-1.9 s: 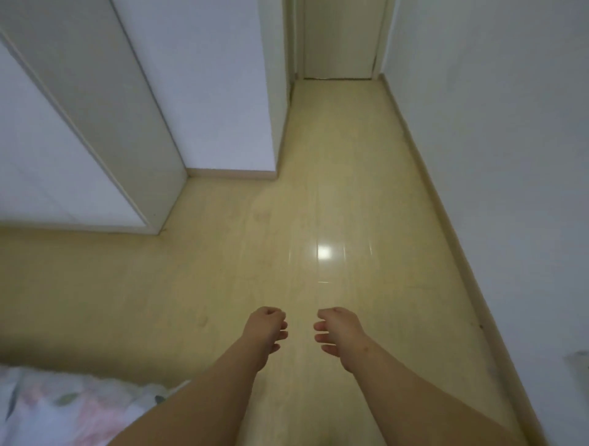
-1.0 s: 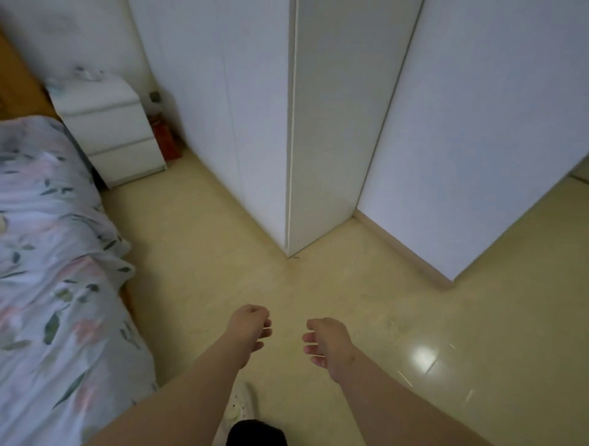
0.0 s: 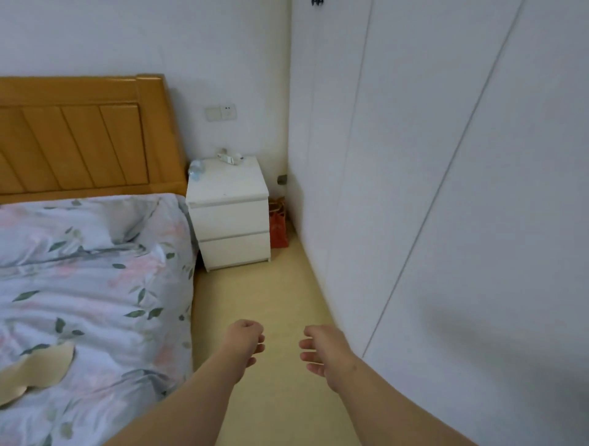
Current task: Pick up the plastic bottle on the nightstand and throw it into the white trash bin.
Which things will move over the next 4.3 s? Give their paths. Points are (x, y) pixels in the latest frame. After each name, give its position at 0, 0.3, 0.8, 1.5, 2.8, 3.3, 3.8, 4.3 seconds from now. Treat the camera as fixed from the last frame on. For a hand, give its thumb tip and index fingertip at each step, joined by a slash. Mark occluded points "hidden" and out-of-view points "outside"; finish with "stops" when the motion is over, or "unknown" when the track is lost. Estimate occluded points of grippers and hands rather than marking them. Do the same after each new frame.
clear plastic bottle with blue and white label: (196, 169) (196, 169) (196, 169) (196, 169) (201, 163) (213, 157) (216, 162) (268, 170)
clear plastic bottle with green neck band: (230, 157) (230, 157) (230, 157) (230, 157) (229, 156) (231, 157) (232, 164) (274, 179)
left hand: (260, 326)/(265, 329) (246, 253)/(249, 254) (221, 189)/(224, 190) (212, 159)/(213, 160) (210, 169)/(208, 170) (219, 162)/(217, 163) (216, 170)/(214, 169) (253, 176)/(251, 175)
right hand: (306, 332)/(302, 334) (284, 258)/(281, 258) (247, 192)/(245, 191) (233, 164)/(232, 164) (237, 162)/(245, 161) (236, 166)/(242, 168) (225, 175)/(229, 177) (254, 184)/(258, 191)

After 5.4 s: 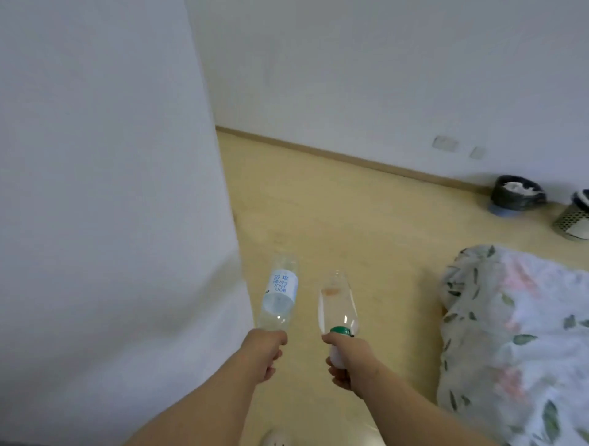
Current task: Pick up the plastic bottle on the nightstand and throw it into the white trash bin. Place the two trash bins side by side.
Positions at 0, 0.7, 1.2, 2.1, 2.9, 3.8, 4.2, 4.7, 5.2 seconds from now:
clear plastic bottle with blue and white label: (280, 293) (356, 168) (391, 123) (494, 113) outside outside outside outside outside
clear plastic bottle with green neck band: (338, 311) (396, 177) (422, 128) (520, 120) outside outside outside outside outside
left hand: (284, 340)/(279, 340) (351, 193)/(348, 194) (386, 143)/(383, 142) (486, 125)/(485, 124) outside outside outside outside/(583, 193) outside
right hand: (318, 340)/(329, 349) (378, 196)/(384, 202) (408, 143)/(412, 146) (507, 125)/(510, 130) outside outside outside outside outside

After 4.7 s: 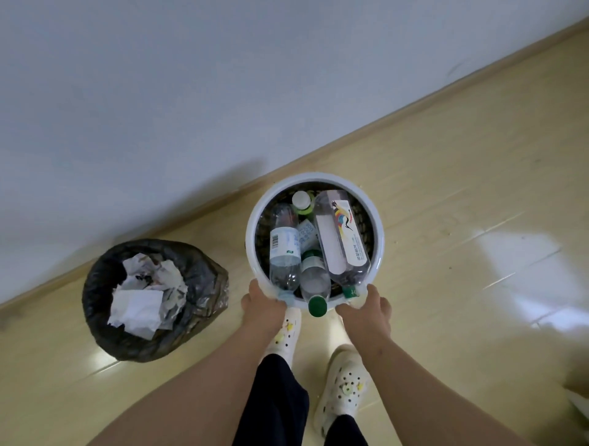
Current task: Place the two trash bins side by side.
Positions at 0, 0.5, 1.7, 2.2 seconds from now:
small trash bin with black liner: (150, 300) (150, 300) (166, 269) (180, 262)
white perforated trash bin: (315, 241) (315, 241) (315, 241) (335, 236)
left hand: (279, 299)/(253, 277) (226, 393)/(241, 384) (162, 300)/(157, 291) (186, 292)/(178, 290)
right hand: (343, 305)/(368, 281) (324, 380)/(330, 386) (204, 296)/(208, 281) (269, 266)/(267, 267)

